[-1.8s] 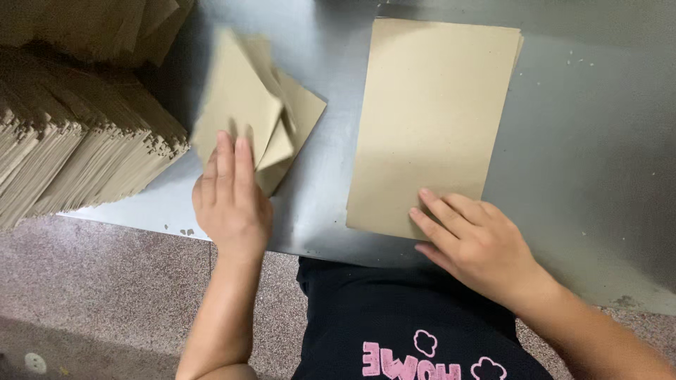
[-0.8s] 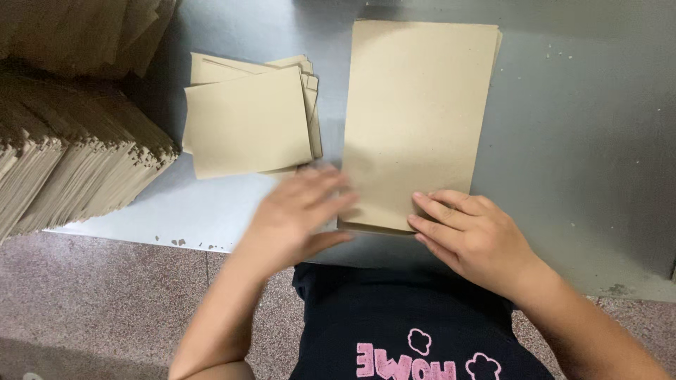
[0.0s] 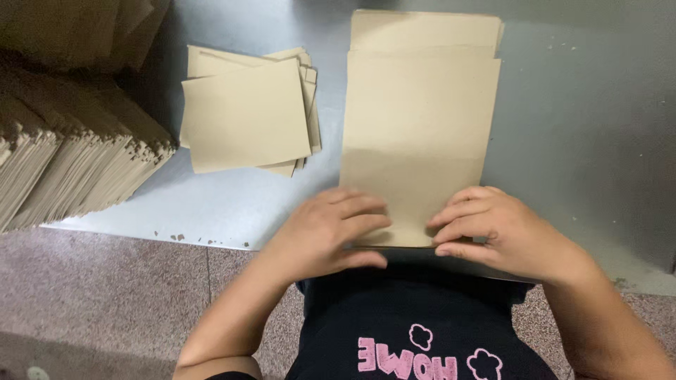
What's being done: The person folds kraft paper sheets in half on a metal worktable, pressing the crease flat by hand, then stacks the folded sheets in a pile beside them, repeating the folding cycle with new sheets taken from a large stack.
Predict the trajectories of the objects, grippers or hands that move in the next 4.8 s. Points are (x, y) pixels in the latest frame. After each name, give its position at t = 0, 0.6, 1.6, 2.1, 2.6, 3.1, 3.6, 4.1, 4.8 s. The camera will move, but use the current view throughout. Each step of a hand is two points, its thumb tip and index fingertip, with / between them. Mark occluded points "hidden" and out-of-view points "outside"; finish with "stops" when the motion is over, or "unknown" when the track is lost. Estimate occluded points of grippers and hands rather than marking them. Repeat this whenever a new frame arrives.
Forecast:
kraft paper sheet: (418, 150) (420, 141) (422, 143) (423, 144) (420, 156) (418, 159) (409, 125) stops
left hand: (381, 259)/(384, 218) (392, 254)/(383, 232) (394, 263)/(377, 256) (397, 248)/(384, 238) (359, 213)/(381, 190) (363, 209)/(376, 176) (362, 153)/(357, 132) (380, 166)/(356, 130) (372, 186)/(386, 153)
right hand: (439, 253)/(435, 238) (440, 234)/(438, 222) (435, 248)/(437, 238) (435, 257)/(436, 237) (455, 271)/(448, 244) (476, 209)/(466, 190) (466, 150)/(499, 99) (459, 150)/(484, 108) (465, 225)/(475, 196)

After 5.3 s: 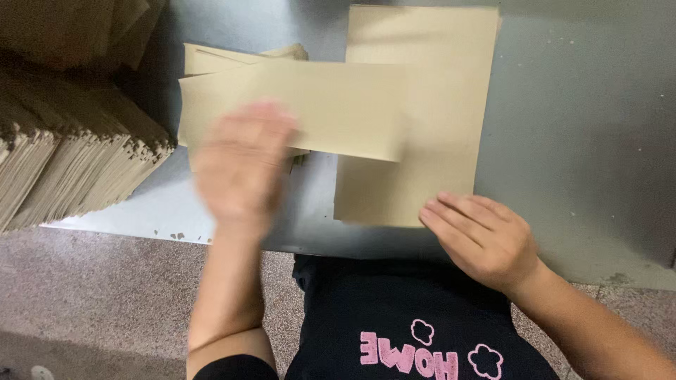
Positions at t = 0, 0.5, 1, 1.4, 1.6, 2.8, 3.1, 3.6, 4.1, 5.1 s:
kraft paper sheet: (333, 110) (240, 108) (240, 108) (240, 108) (240, 108) (240, 108) (240, 108) (240, 108) (240, 108) hidden
kraft paper sheet: (416, 118) (416, 112) (415, 113) (413, 125) (414, 120) (416, 146) (417, 162) (414, 113) (414, 118) (258, 110)
left hand: (293, 136)/(293, 118) (323, 204)/(324, 184) (367, 224)/(369, 197) (357, 220)/(380, 198) (337, 203)/(370, 182) (361, 201)/(367, 195) (358, 191)/(367, 183) (370, 130)/(364, 123) (368, 171)/(346, 118) (267, 164)/(262, 154)
right hand: (436, 222)/(425, 210) (415, 231)/(409, 209) (415, 220)/(407, 204) (433, 235)/(417, 220) (433, 231)/(421, 214) (451, 239)/(445, 227) (455, 232)/(454, 198) (460, 143)/(507, 88) (436, 219)/(451, 173) (414, 238)/(411, 215)

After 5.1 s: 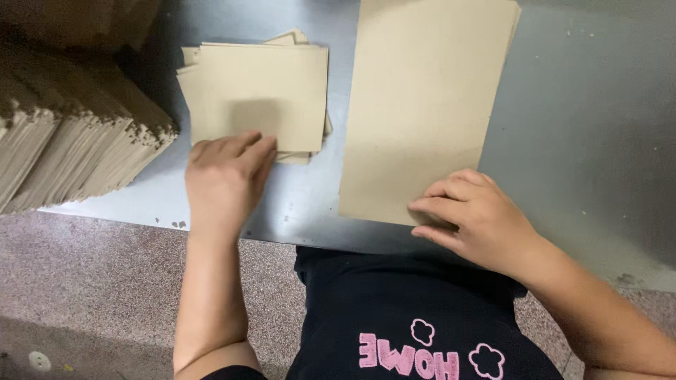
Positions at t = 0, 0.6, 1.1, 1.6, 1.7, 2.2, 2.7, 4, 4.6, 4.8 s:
kraft paper sheet: (421, 110) (421, 110) (421, 105) (422, 103) (422, 102) (424, 104) (426, 123) (423, 95) (259, 94) (259, 94)
left hand: (271, 154)/(266, 144) (372, 229)/(378, 208) (376, 215)/(374, 201) (375, 208)/(371, 199) (375, 206)/(369, 199) (376, 226)/(375, 203) (371, 169)/(368, 120) (384, 164)/(406, 134) (304, 177)/(302, 158) (366, 225)/(376, 192)
right hand: (418, 234)/(416, 210) (421, 233)/(412, 204) (419, 227)/(412, 207) (420, 217)/(420, 208) (422, 217)/(420, 208) (423, 217)/(426, 209) (470, 185)/(483, 156) (415, 244)/(423, 196) (409, 223)/(409, 191) (411, 225)/(410, 194)

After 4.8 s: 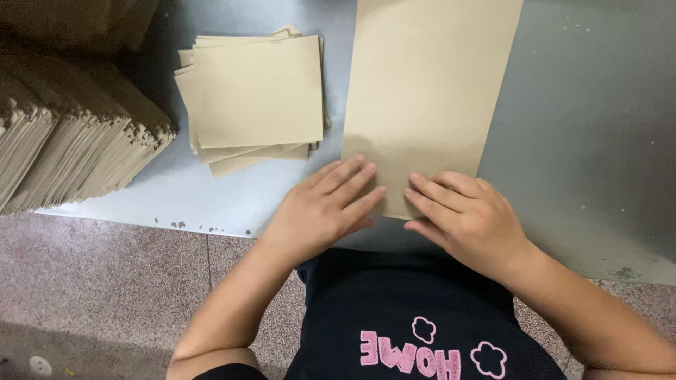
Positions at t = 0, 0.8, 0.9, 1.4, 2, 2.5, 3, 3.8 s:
kraft paper sheet: (425, 106) (422, 102) (421, 105) (423, 101) (424, 102) (430, 124) (427, 102) (420, 110)
left hand: (366, 223)/(376, 189) (359, 206)/(367, 191) (365, 213)/(367, 195) (376, 208)/(387, 190) (379, 204)/(375, 190) (383, 161)/(362, 100) (378, 119)/(376, 114) (391, 155)/(371, 112)
right hand: (410, 223)/(409, 191) (416, 225)/(419, 200) (422, 231)/(422, 199) (427, 223)/(422, 192) (436, 213)/(431, 202) (472, 169)/(484, 145) (467, 135)/(501, 90) (413, 176)/(410, 166)

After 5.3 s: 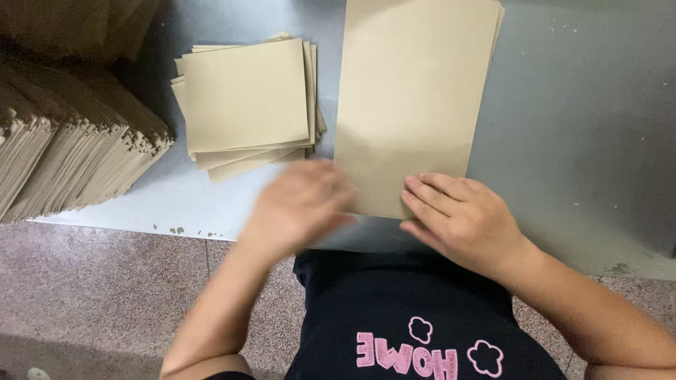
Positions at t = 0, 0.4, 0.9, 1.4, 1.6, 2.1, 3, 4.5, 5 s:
kraft paper sheet: (412, 108) (412, 109) (411, 106) (418, 110) (415, 129) (407, 153) (409, 151) (407, 120) (411, 114)
left hand: (344, 218)/(345, 192) (367, 222)/(378, 193) (371, 210)/(368, 197) (344, 171)/(366, 165) (342, 187)/(369, 172) (345, 188)/(362, 169) (355, 183)/(370, 153) (357, 182)/(358, 145) (371, 179)/(386, 151)
right hand: (406, 224)/(406, 194) (410, 228)/(409, 197) (413, 213)/(407, 196) (470, 191)/(444, 165) (464, 206)/(444, 186) (461, 202)/(442, 197) (457, 190)/(440, 180) (475, 174)/(486, 162) unknown

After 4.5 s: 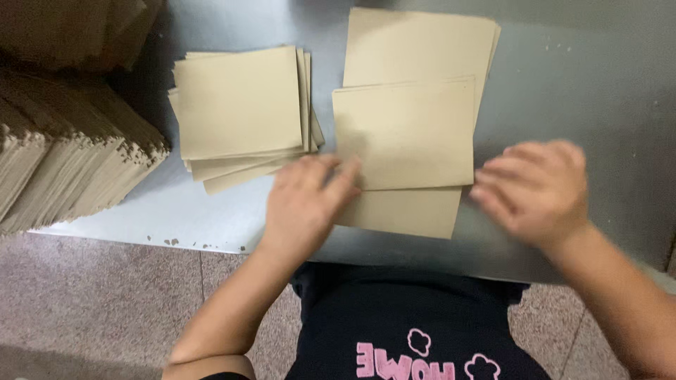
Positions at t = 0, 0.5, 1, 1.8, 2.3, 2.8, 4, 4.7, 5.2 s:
kraft paper sheet: (405, 135) (405, 130) (244, 123) (236, 114) (236, 114) (236, 114) (236, 114) (236, 114) hidden
kraft paper sheet: (416, 55) (416, 55) (416, 55) (412, 124) (412, 120) (407, 129) (401, 127) (372, 115) (238, 117)
left hand: (355, 194)/(355, 157) (368, 191)/(383, 163) (224, 173)/(234, 159) (366, 239)/(366, 213) (366, 235)/(371, 211) (334, 187)/(361, 163) (364, 182)/(340, 136) (283, 154)/(261, 130) (261, 183)/(263, 158)

